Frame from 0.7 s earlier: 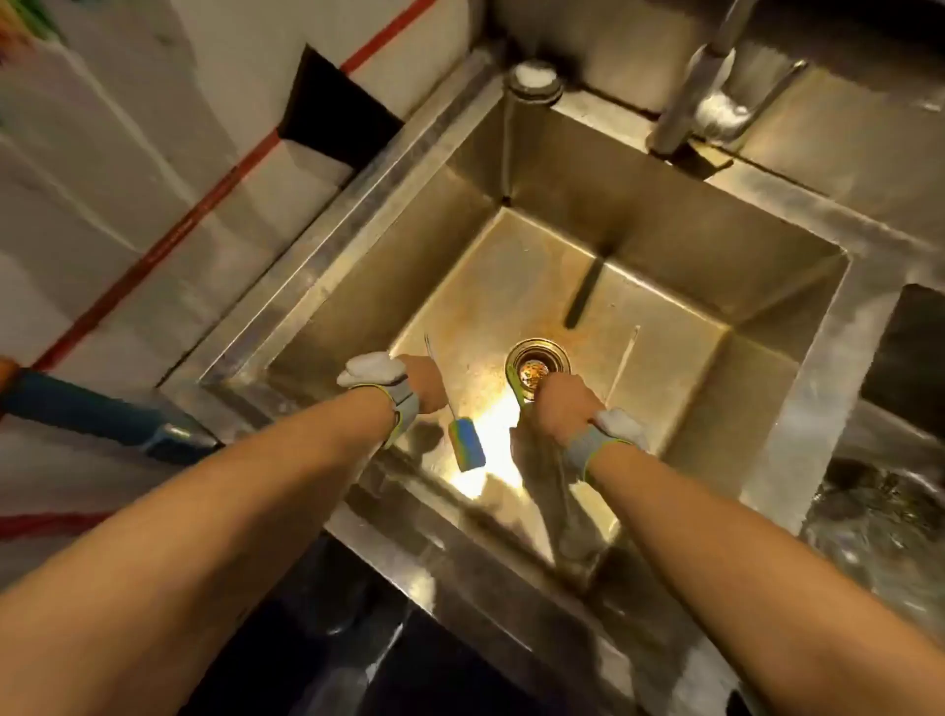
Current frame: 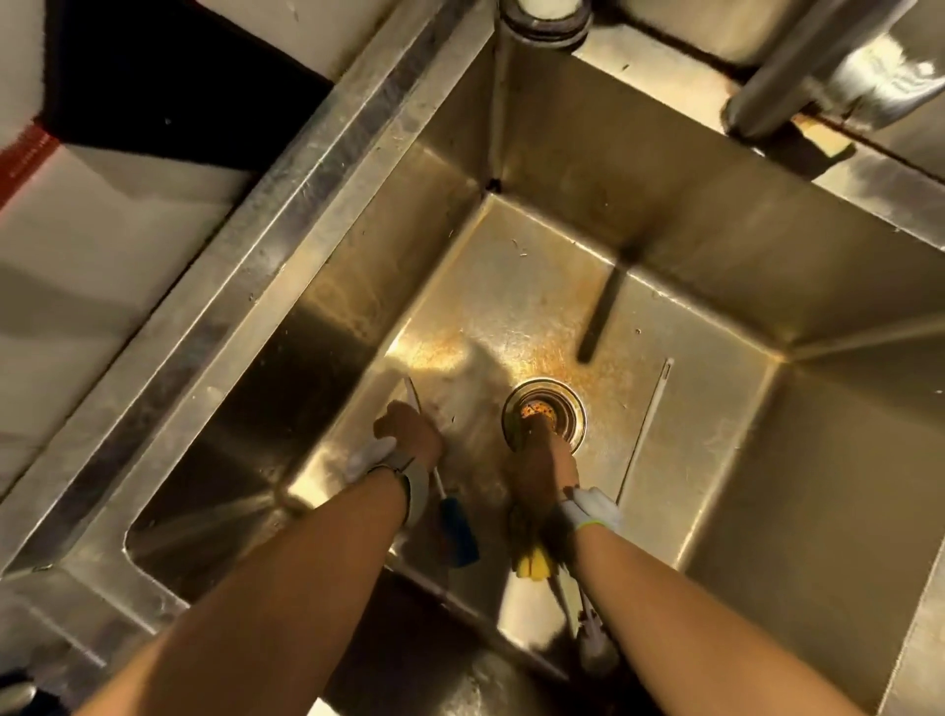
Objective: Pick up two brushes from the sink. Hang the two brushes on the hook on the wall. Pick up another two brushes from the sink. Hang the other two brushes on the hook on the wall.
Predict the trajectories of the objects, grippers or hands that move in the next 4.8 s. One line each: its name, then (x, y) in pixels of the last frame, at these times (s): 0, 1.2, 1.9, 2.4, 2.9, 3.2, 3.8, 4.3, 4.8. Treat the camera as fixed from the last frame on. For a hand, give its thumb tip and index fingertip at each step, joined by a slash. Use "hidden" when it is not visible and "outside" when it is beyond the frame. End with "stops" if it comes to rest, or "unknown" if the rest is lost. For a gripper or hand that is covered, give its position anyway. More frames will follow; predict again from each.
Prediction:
rainbow sponge brush with white handle: (442, 490) outside outside outside outside stops
white brush with round bristle head: (586, 613) (586, 613) (586, 613) (586, 613) (586, 613) (586, 613) (586, 613) (597, 571) (620, 600)
slim white brush with translucent head: (636, 447) (636, 447) (636, 447) (636, 447) (636, 447) (635, 455) (631, 471) (636, 462) (665, 365)

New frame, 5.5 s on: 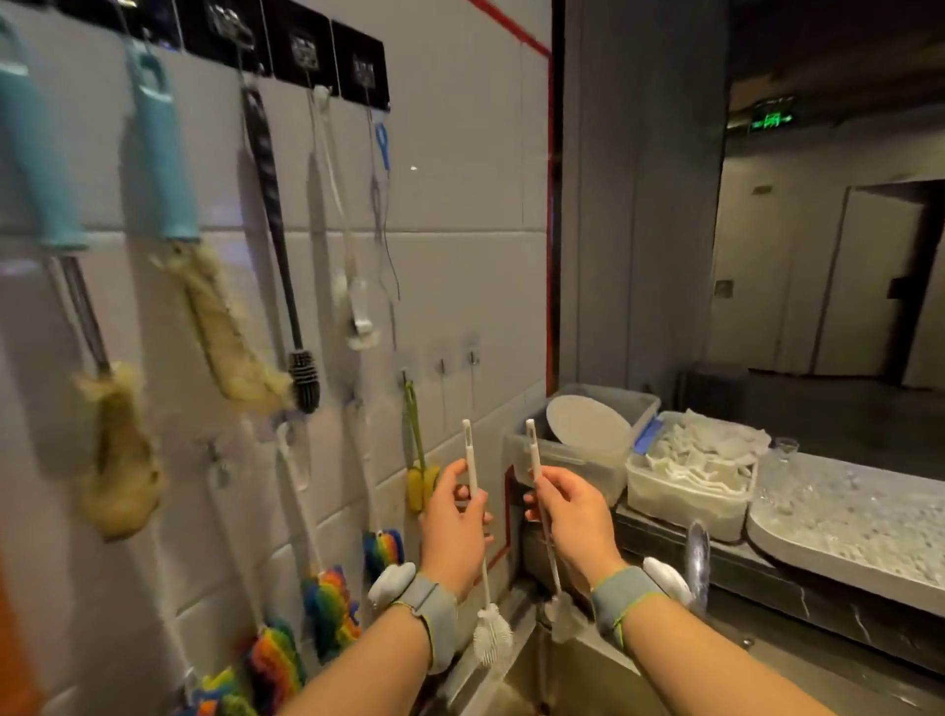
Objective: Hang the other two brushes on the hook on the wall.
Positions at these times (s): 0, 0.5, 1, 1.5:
white brush with round bristle head: (480, 539) (475, 456) stops
slim white brush with translucent head: (545, 531) (521, 458) (514, 455) (506, 435)
left hand: (481, 490)/(476, 457) (473, 414)/(467, 386) (472, 418)/(467, 394) (466, 421)/(458, 397)
right hand: (536, 482)/(522, 478) (514, 420)/(505, 420) (513, 420)/(503, 420) (502, 401)/(495, 403)

